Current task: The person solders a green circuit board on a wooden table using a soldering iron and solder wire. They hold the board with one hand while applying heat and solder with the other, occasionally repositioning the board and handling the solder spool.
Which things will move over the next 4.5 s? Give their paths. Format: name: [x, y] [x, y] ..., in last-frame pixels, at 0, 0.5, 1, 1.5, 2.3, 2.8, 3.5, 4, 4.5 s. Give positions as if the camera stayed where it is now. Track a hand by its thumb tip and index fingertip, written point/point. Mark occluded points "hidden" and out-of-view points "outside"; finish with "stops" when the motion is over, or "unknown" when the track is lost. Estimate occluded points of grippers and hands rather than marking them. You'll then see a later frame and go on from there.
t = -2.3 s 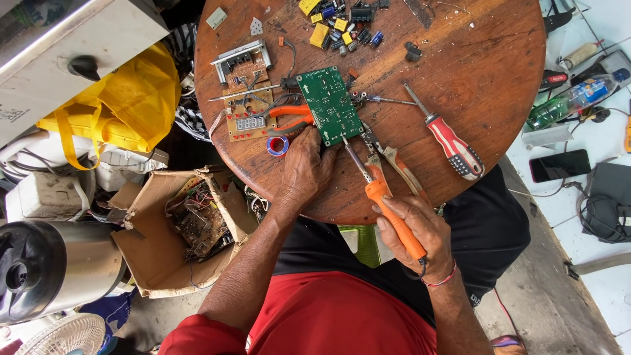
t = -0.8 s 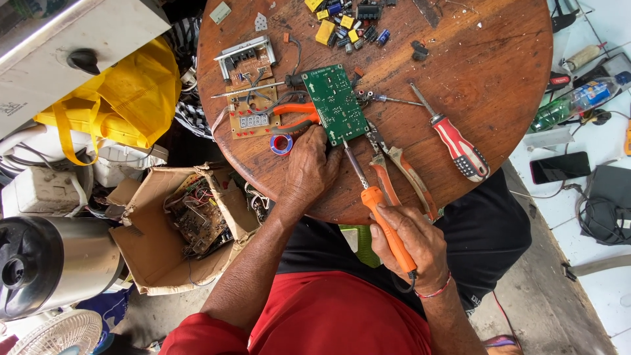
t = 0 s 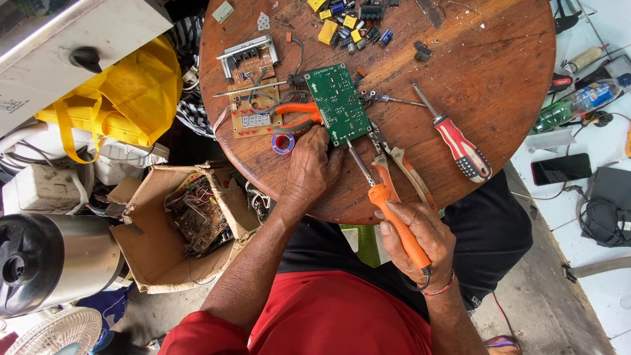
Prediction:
orange-handled soldering iron: [381, 195] [386, 191] [383, 194] [381, 197] [374, 199] stops
right hand: [382, 222]/[386, 203] [391, 216]/[393, 196] [390, 222]/[395, 203] [388, 225]/[390, 206] [373, 226]/[378, 210] [367, 231]/[371, 213] [376, 231]/[383, 212] stops

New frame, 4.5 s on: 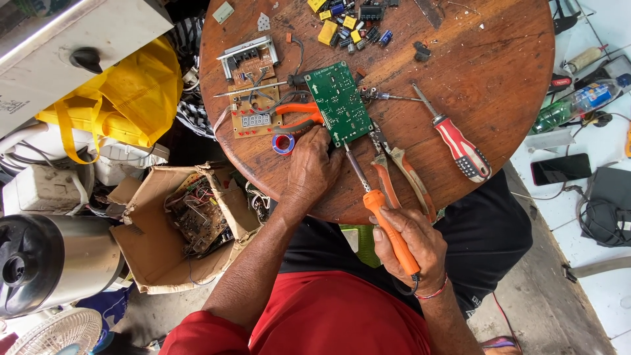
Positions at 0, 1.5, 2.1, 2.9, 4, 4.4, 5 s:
right hand: [376, 231]/[384, 211] [366, 229]/[371, 212] [367, 231]/[370, 214] [366, 233]/[374, 214] [366, 233]/[374, 214] [366, 233]/[374, 214] [373, 232]/[382, 214]

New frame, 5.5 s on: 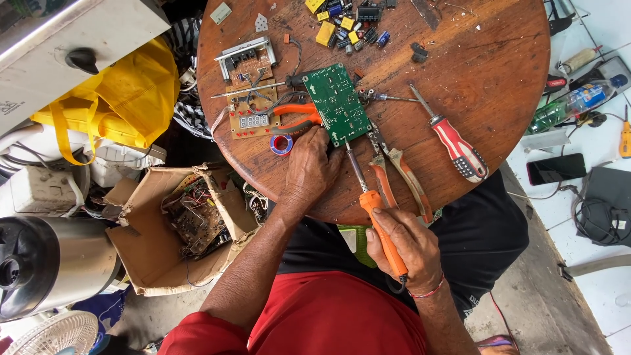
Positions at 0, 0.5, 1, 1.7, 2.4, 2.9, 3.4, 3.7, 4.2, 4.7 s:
green circuit board: [336, 105] [336, 105] [337, 104] [337, 105] [337, 103] [338, 101] [342, 136] [341, 154] [336, 157] [345, 161]
orange-handled soldering iron: [371, 201] [369, 202] [368, 202] [382, 197] [384, 190] [404, 193] [444, 192] [401, 158] [378, 146] [385, 146]
left hand: [342, 150]/[327, 146] [341, 149]/[327, 145] [337, 149]/[327, 147] [342, 149]/[326, 145] [341, 147]/[328, 143] [345, 140]/[330, 141] [332, 147]/[338, 155] [327, 165]/[335, 165] [332, 175]/[314, 159] [354, 183]/[322, 136]
right hand: [368, 228]/[371, 210] [365, 231]/[368, 214] [367, 233]/[374, 213] [389, 222]/[392, 204] [391, 215]/[391, 198] [410, 224]/[413, 202] [411, 229]/[433, 215] [369, 195]/[388, 177] [357, 179]/[363, 168] [372, 174]/[378, 168]

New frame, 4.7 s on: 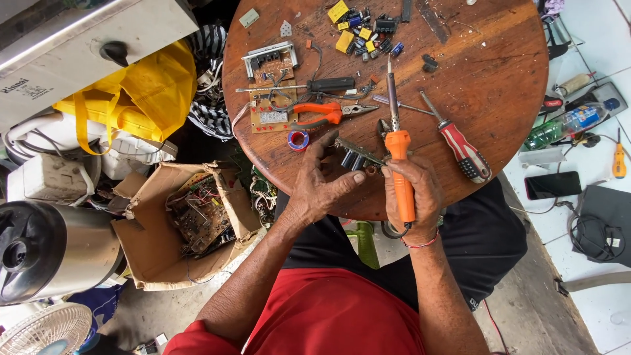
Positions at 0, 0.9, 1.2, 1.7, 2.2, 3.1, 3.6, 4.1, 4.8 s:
green circuit board: [359, 156] [361, 178] [364, 178] [367, 168] [349, 153] stops
orange-handled soldering iron: [397, 142] [398, 194] [396, 197] [424, 209] [411, 240] [401, 236] stops
left hand: [367, 176]/[337, 133] [355, 230]/[344, 128] [367, 226]/[367, 144] [375, 220]/[358, 136] [362, 188]/[338, 130] [367, 186]/[341, 131] stops
right hand: [384, 168]/[391, 161] [390, 235]/[390, 224] [388, 231]/[382, 226] [398, 239]/[407, 238] [412, 270]/[424, 254] [409, 263]/[414, 245] [408, 264]/[418, 246] [410, 261]/[416, 245] [408, 261]/[414, 243]

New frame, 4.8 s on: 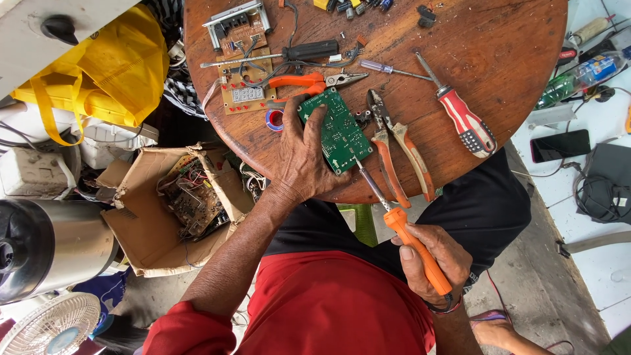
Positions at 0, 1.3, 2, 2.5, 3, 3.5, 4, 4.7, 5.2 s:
green circuit board: [335, 131] [336, 131] [337, 130] [327, 130] [330, 131] [331, 126] [329, 131] [331, 143] [330, 144]
orange-handled soldering iron: [395, 219] [404, 216] [403, 215] [412, 187] [377, 129] [383, 118] [382, 123] [379, 134] [372, 140]
left hand: [360, 165]/[324, 106] [360, 166]/[324, 106] [363, 165]/[325, 103] [345, 168]/[321, 116] [337, 163]/[314, 113] [333, 154]/[288, 115] [324, 161]/[305, 132] [321, 157]/[333, 175] [328, 169]/[332, 174]
right hand: [405, 247]/[411, 227] [422, 241]/[422, 221] [419, 242]/[420, 222] [408, 229]/[416, 210] [362, 158]/[368, 146] [369, 148]/[377, 134] [366, 151]/[370, 142] [366, 161]/[366, 151] [361, 169]/[361, 158]

